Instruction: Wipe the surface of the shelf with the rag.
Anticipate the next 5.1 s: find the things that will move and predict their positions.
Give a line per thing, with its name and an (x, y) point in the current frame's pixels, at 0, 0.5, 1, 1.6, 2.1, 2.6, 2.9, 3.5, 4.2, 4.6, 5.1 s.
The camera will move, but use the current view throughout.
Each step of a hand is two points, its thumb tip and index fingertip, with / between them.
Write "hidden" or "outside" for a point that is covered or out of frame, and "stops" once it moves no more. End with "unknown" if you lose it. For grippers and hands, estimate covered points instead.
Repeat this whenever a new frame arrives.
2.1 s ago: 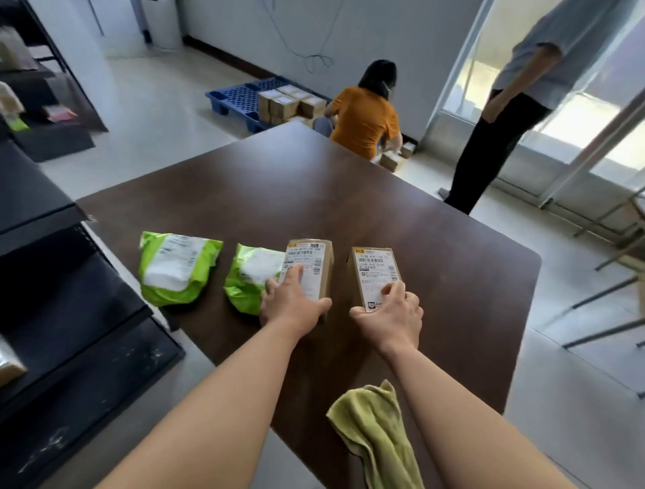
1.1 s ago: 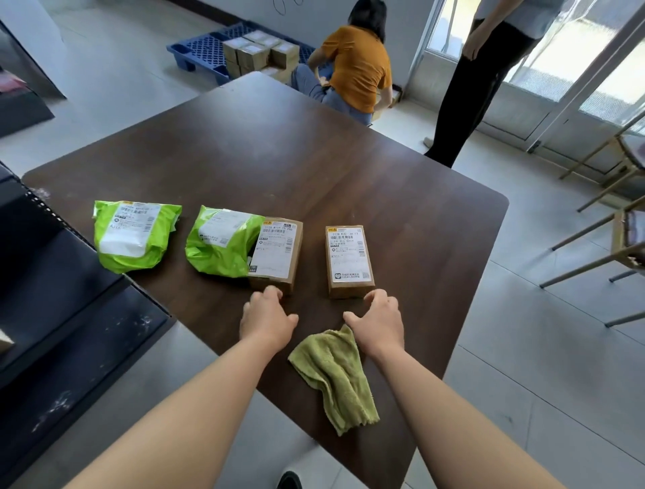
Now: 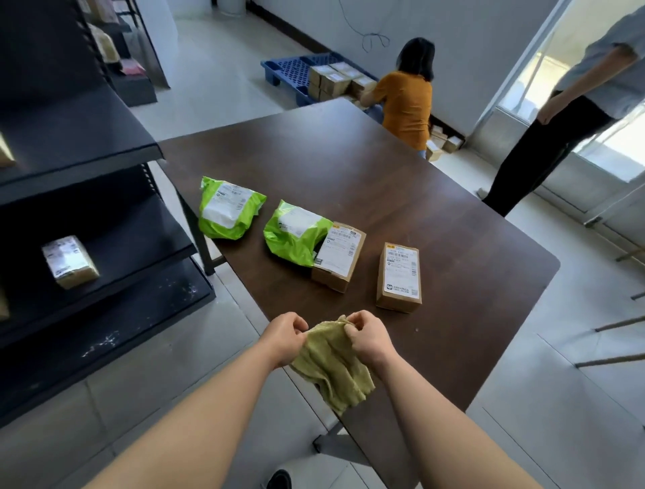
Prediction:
yellow-green rag: (333, 363) (152, 317) outside outside outside outside outside outside outside outside outside
left hand: (308, 331)/(306, 328) (104, 314)/(113, 315) outside unknown
right hand: (348, 325)/(347, 323) (191, 291)/(188, 269) outside outside outside outside outside outside outside outside outside

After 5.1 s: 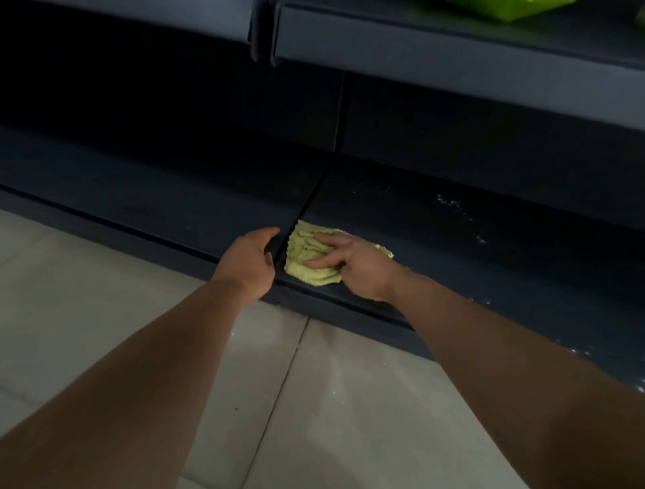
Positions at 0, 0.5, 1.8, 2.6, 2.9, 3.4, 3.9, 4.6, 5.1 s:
yellow-green rag: (321, 253) (420, 274) (384, 229) (382, 193) (381, 185) (451, 196) (468, 247) (438, 269) (393, 269)
left hand: (266, 250)/(273, 221) (280, 262)/(290, 228) (289, 239)/(294, 215) (320, 211)/(320, 208) (346, 214)/(353, 208) (366, 219)/(362, 202) (360, 241)/(361, 221) (302, 261)/(297, 248) (309, 276)/(314, 275)
right hand: (346, 262)/(306, 256) (456, 282)/(419, 280) (384, 247)/(364, 229) (372, 198)/(370, 175) (362, 196)/(360, 174) (426, 197)/(441, 187) (427, 247)/(439, 225) (400, 278)/(411, 250) (365, 288)/(363, 255)

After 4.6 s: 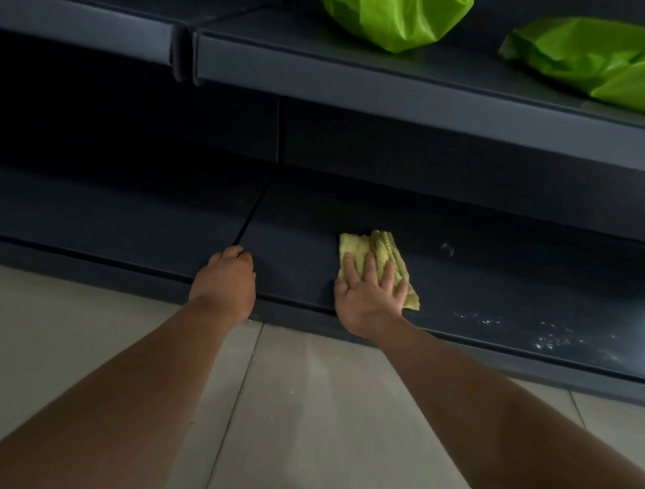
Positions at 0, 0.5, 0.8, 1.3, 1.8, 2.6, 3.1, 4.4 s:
yellow-green rag: (375, 264) (335, 268) (429, 279) (432, 245) (441, 223) (506, 267) (514, 302) (558, 273)
left hand: (249, 268)/(245, 256) (256, 282)/(262, 280) (330, 285)/(338, 278) (381, 263)/(381, 261) (404, 253)/(405, 238) (409, 270)/(410, 249) (440, 316)/(439, 288) (514, 286)/(502, 265)
right hand: (342, 275)/(352, 250) (311, 288)/(307, 257) (407, 296)/(404, 266) (418, 261)/(406, 239) (419, 235)/(420, 215) (476, 274)/(476, 251) (492, 318)/(488, 288) (548, 297)/(528, 266)

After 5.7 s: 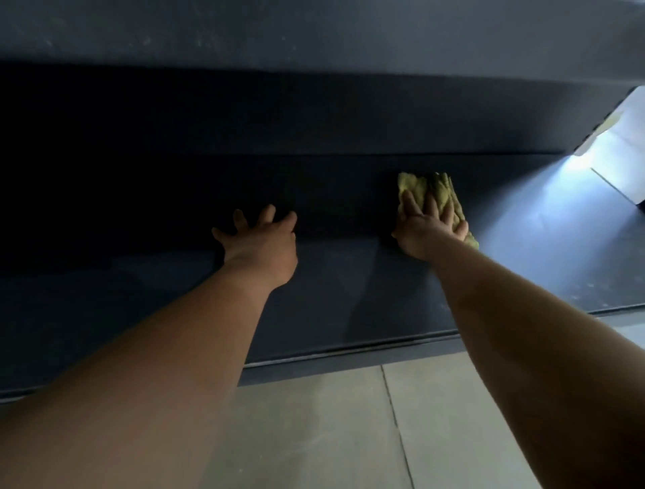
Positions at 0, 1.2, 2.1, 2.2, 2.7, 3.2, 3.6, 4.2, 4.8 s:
yellow-green rag: (431, 206) (490, 273) (555, 226) (545, 224) (570, 252) (579, 256) (530, 236) (528, 193) (582, 228)
left hand: (290, 236)/(293, 206) (384, 287)/(385, 262) (424, 242)/(423, 223) (426, 240)/(424, 220) (435, 259)/(431, 228) (457, 272)/(443, 245) (479, 260)/(465, 237) (495, 234)/(486, 217) (510, 240)/(500, 220)
right hand: (394, 220)/(406, 191) (481, 311)/(467, 263) (535, 248)/(525, 209) (522, 247)/(516, 208) (543, 280)/(541, 237) (569, 294)/(549, 248) (504, 257)/(490, 232) (511, 219)/(500, 186) (563, 248)/(553, 223)

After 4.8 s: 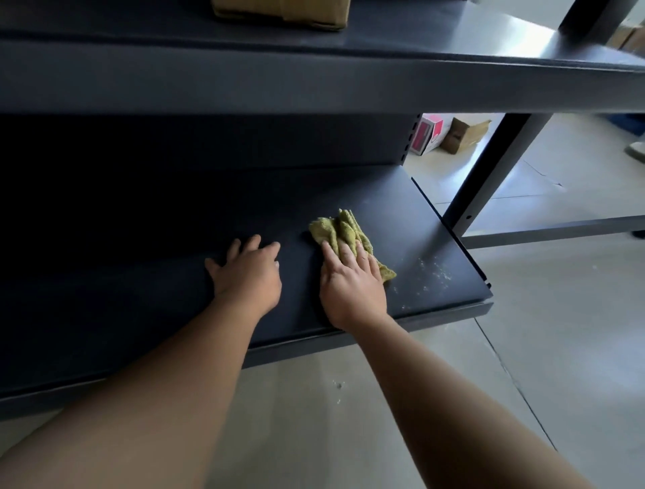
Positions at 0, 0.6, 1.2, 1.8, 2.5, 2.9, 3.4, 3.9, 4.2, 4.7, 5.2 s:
yellow-green rag: (348, 241) (497, 267) (388, 278) (361, 277) (357, 202) (401, 187) (442, 222) (448, 272) (355, 283) (381, 235) (321, 267)
left hand: (273, 258)/(276, 237) (319, 275)/(326, 257) (288, 291)/(290, 284) (281, 293)/(273, 277) (320, 239)/(313, 222) (332, 228)/(322, 208) (329, 238)/(321, 215) (287, 279)/(280, 250) (267, 301)/(262, 269) (245, 297)/(239, 261) (251, 295)/(251, 266)
right hand: (324, 263)/(328, 237) (484, 294)/(486, 255) (373, 312)/(368, 284) (347, 308)/(331, 287) (340, 223)/(325, 203) (378, 199)/(375, 180) (413, 231)/(419, 213) (413, 285)/(426, 261) (320, 323)/(329, 279) (354, 254)/(359, 229) (310, 306)/(297, 261)

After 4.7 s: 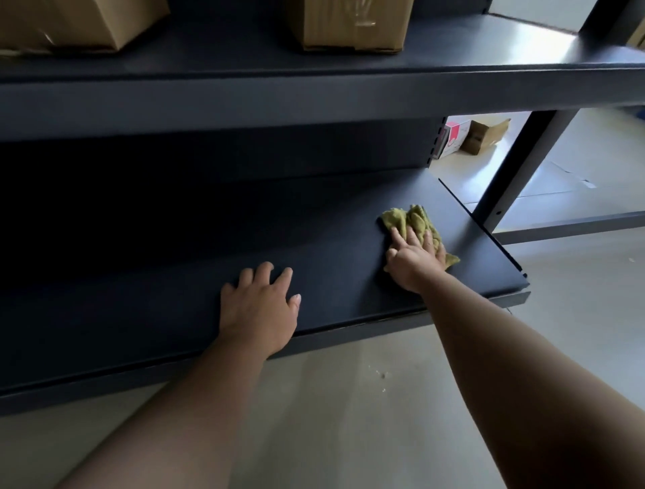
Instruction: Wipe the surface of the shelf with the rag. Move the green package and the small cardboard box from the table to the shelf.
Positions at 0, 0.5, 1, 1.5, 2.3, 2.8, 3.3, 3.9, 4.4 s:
yellow-green rag: (414, 231) (364, 259) (482, 250) (500, 237) hidden hidden hidden hidden hidden
left hand: (298, 287)/(289, 257) (303, 285)/(300, 261) (369, 277)/(365, 260) (429, 259)/(419, 248) unknown
right hand: (389, 250)/(392, 227) (355, 295)/(341, 255) (463, 271)/(456, 238) (506, 249)/(499, 235) unknown

